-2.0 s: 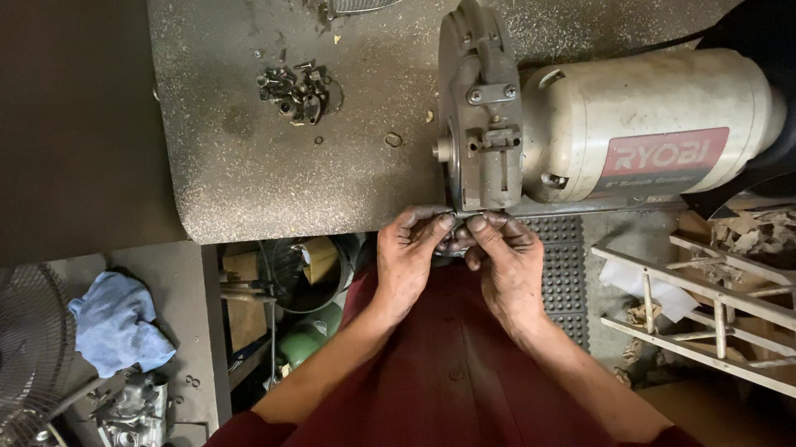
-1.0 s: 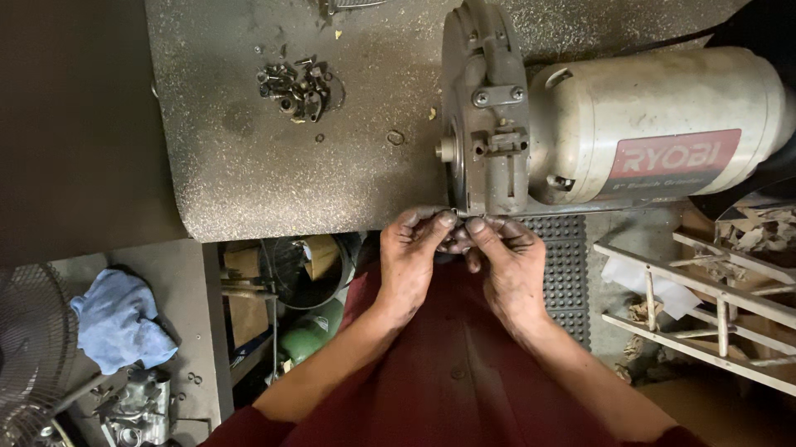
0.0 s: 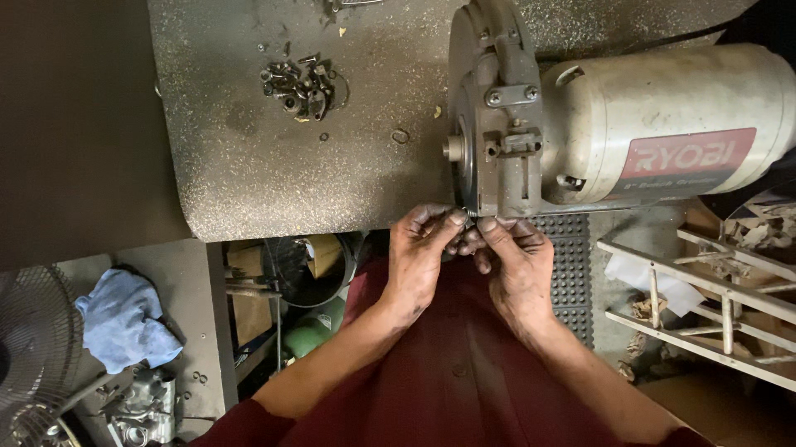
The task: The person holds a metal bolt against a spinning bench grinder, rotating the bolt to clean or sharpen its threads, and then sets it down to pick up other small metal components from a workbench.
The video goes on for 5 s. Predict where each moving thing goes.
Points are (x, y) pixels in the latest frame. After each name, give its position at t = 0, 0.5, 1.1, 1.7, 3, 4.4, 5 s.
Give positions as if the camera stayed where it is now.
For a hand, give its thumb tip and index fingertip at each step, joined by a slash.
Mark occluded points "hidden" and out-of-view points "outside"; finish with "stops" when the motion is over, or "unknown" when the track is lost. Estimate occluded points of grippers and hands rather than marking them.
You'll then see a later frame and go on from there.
small metal coil spring: (476, 214) (465, 213) (473, 213) (491, 237) (476, 218) (465, 215) (465, 212)
left hand: (459, 214)/(455, 217) (447, 211)/(441, 215) (452, 213)/(447, 217) (470, 245)/(465, 236) (458, 215)/(448, 221) (460, 219)/(456, 219) (460, 215)/(455, 218)
right hand: (483, 218)/(485, 231) (471, 217)/(473, 229) (475, 219)/(476, 227) (502, 249)/(501, 236) (498, 231)/(505, 231) (488, 229)/(498, 238) (483, 220)/(490, 235)

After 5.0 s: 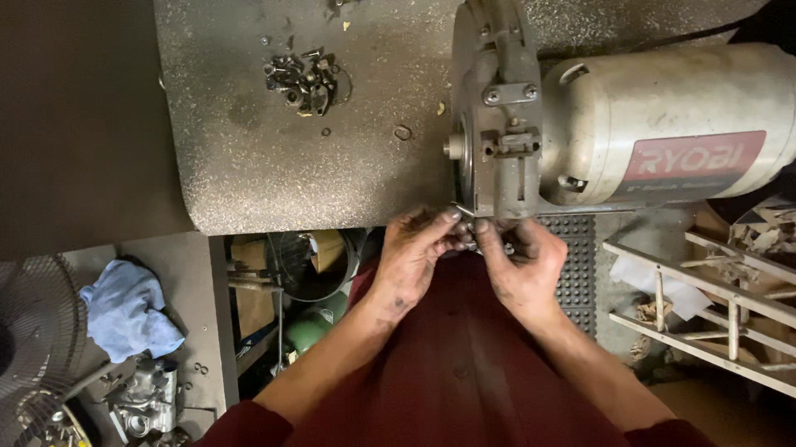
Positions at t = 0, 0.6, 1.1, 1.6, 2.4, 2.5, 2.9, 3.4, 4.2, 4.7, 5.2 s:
small metal coil spring: (464, 210) (480, 225) (479, 218) (469, 210) (483, 215) (482, 214) (481, 218) (482, 223) (476, 222) (475, 220) (477, 235)
left hand: (459, 213)/(454, 215) (477, 223)/(474, 219) (487, 227)/(484, 228) (476, 215)/(465, 217) (488, 221)/(479, 220) (486, 219)/(478, 220) (483, 224)/(478, 226) (482, 224)/(485, 228) (478, 222)/(479, 231) (475, 221)/(475, 227) (480, 242)/(483, 247)
right hand: (482, 218)/(489, 233) (493, 224)/(497, 229) (486, 231)/(489, 238) (477, 220)/(472, 232) (490, 233)/(487, 245) (490, 235)/(487, 245) (487, 236)/(479, 245) (482, 248)/(488, 253) (470, 245)/(481, 253) (474, 245)/(484, 253) (481, 257)/(489, 270)

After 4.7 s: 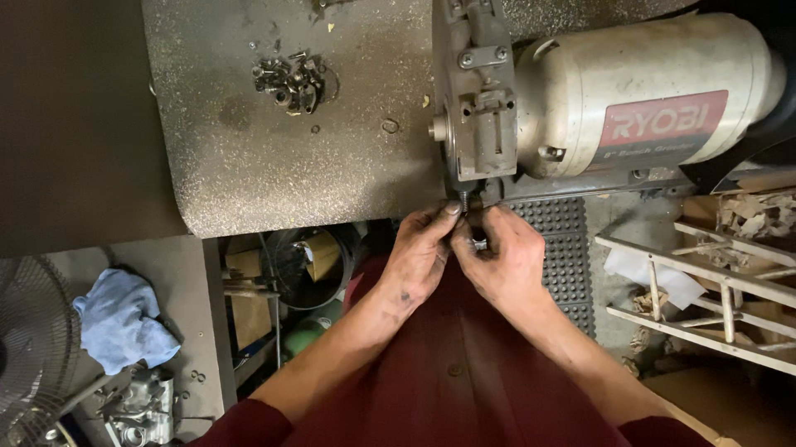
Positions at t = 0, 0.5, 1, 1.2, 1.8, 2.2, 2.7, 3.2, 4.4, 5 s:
small metal coil spring: (464, 201) (466, 214) (463, 208) (462, 201) (472, 199) (468, 199) (467, 200) (465, 223) (470, 195) (469, 202)
left hand: (464, 202)/(464, 209) (469, 218)/(473, 224) (458, 210)/(467, 218) (457, 207)/(466, 216) (463, 202)/(470, 212) (465, 198)/(472, 208) (464, 198)/(469, 211) (455, 225)/(463, 233) (460, 201)/(458, 207) (463, 201)/(460, 203)
right hand: (465, 226)/(475, 233) (472, 237)/(481, 249) (472, 219)/(482, 215) (462, 217)/(473, 210) (471, 213)/(487, 206) (466, 212)/(490, 206) (466, 214)/(488, 211) (464, 236)/(480, 201) (464, 201)/(477, 214) (459, 211)/(475, 215)

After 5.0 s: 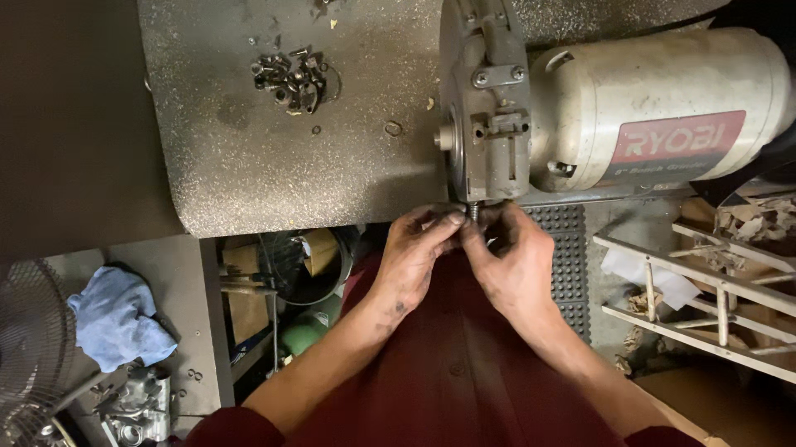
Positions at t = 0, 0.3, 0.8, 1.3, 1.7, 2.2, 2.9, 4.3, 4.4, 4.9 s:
small metal coil spring: (473, 212) (470, 214) (468, 210) (464, 209) (463, 208) (472, 212) (478, 207) (457, 249) (456, 245) (469, 214)
left hand: (467, 212)/(464, 213) (466, 211)/(459, 210) (467, 202)/(459, 204) (464, 208)/(455, 208) (462, 203)/(453, 208) (467, 222)/(463, 224) (460, 216)/(461, 212) (452, 253)/(457, 235) (450, 250)/(454, 235) (445, 223)/(443, 211)
right hand: (462, 222)/(478, 226) (458, 214)/(477, 222) (459, 213)/(477, 225) (458, 216)/(476, 226) (453, 212)/(472, 224) (479, 212)/(476, 230) (486, 212)/(468, 227) (460, 263)/(470, 251) (460, 257)/(468, 249) (478, 226)/(487, 217)

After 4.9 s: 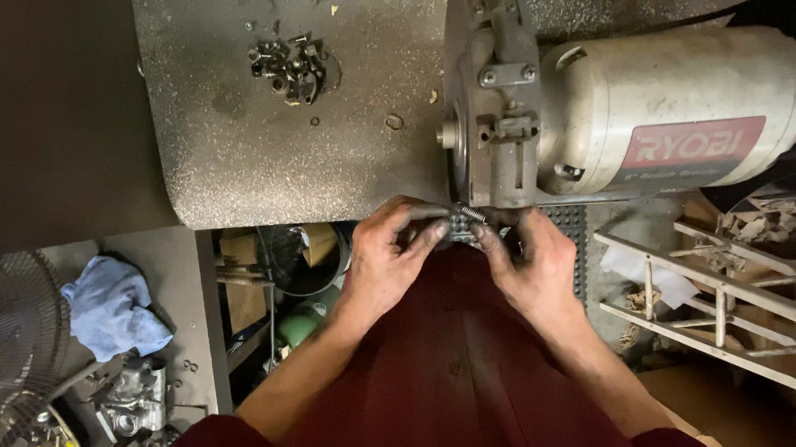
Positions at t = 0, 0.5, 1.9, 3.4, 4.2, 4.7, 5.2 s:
small metal coil spring: (471, 215) (460, 230) (464, 201) (462, 231) (463, 200) (466, 202) (471, 214)
left hand: (446, 224)/(445, 212) (443, 233)/(441, 221) (451, 198)/(460, 204) (446, 231)/(437, 227) (447, 190)/(454, 208) (454, 191)/(465, 211) (454, 202)/(464, 233)
right hand: (480, 227)/(490, 218) (473, 234)/(478, 237) (485, 210)/(489, 218) (481, 234)/(475, 244) (479, 204)/(483, 211) (483, 203)/(486, 212) (496, 218)/(486, 224)

